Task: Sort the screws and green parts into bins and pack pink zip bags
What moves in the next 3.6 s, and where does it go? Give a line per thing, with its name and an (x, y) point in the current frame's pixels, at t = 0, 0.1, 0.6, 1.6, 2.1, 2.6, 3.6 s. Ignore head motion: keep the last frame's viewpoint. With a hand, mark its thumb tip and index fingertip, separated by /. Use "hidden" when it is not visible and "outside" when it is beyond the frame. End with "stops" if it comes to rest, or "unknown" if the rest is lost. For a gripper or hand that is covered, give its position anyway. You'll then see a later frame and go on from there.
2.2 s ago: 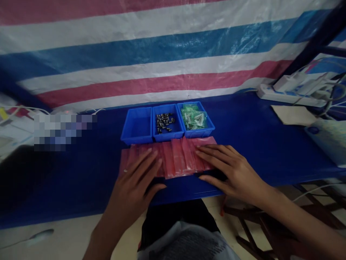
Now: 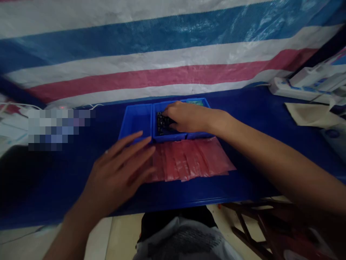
bunch of black screws: (163, 123) (163, 123) (162, 128) (169, 127) (166, 140) (164, 150) (164, 150)
left hand: (148, 162)/(153, 146) (154, 148)/(157, 135) (153, 141)/(159, 132) (152, 139)/(157, 130) unknown
right hand: (173, 123)/(166, 124) (168, 127)/(163, 122) (163, 130)/(161, 132) (173, 118)/(167, 125) (159, 150)/(162, 156) (171, 138)/(163, 138) (161, 131)/(165, 136)

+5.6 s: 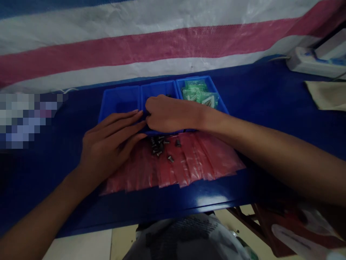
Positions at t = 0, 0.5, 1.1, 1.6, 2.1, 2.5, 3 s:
bunch of black screws: (159, 145) (159, 145) (159, 124) (164, 141) (160, 149) stops

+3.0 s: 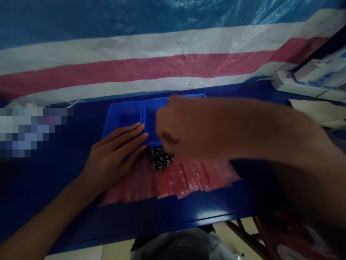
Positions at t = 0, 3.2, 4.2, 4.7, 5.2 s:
bunch of black screws: (161, 159) (162, 151) (163, 156) (164, 159) (164, 159)
right hand: (164, 132)/(164, 142) (161, 147)/(175, 151) unknown

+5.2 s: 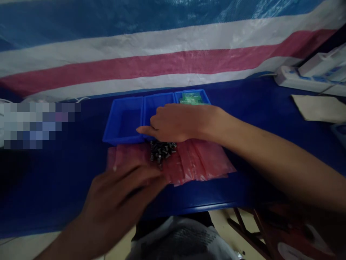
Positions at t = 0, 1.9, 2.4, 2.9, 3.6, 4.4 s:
bunch of black screws: (162, 152) (162, 152) (163, 136) (164, 143) (164, 152) (164, 152)
right hand: (150, 131)/(144, 132) (147, 135)/(159, 132) (165, 134)/(160, 142) unknown

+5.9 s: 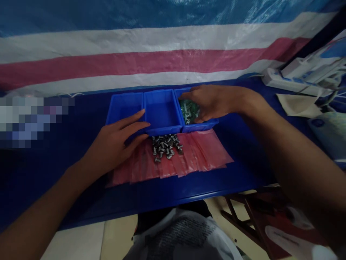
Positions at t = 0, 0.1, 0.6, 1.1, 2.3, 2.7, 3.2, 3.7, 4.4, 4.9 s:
large bunch of bagged green parts: (189, 110) (189, 111) (189, 106) (145, 148) (174, 148) (161, 154) (171, 149) (165, 154) (159, 151) (163, 152)
left hand: (146, 135)/(150, 126) (145, 135)/(149, 126) (146, 135)/(151, 128) (132, 168)/(110, 119) (159, 178)/(159, 149) (152, 168)/(145, 141) (153, 170)/(159, 148) (157, 170)/(167, 150) (188, 171)/(195, 154) (170, 159)/(181, 151)
right hand: (195, 121)/(180, 105) (193, 121)/(179, 104) (189, 113)/(182, 100) (141, 160)/(127, 143) (199, 148)/(191, 149) (171, 152)/(159, 152) (187, 146)/(174, 149) (181, 162)/(167, 154) (212, 145)/(211, 127) (215, 142)/(200, 141)

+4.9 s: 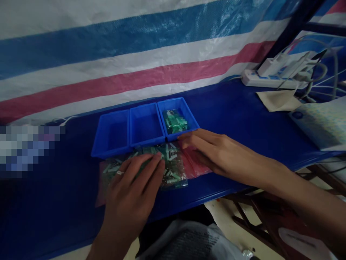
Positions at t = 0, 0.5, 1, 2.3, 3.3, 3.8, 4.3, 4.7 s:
large bunch of bagged green parts: (147, 166) (147, 166) (143, 166) (134, 181) stops
small bunch of bagged green parts: (175, 121) (175, 121) (175, 121) (173, 124) (126, 168) (138, 171) (151, 161) (151, 161)
left hand: (154, 173)/(164, 164) (168, 181)/(167, 166) (176, 180)/(175, 174) (136, 148)/(140, 147) (108, 167)/(115, 158) (115, 190)/(118, 170) unknown
right hand: (196, 150)/(182, 151) (186, 151)/(171, 145) (184, 151)/(170, 142) (175, 128)/(167, 126) (126, 162)/(132, 157) (153, 170)/(146, 159) (183, 145)/(149, 147) (176, 151)/(160, 150)

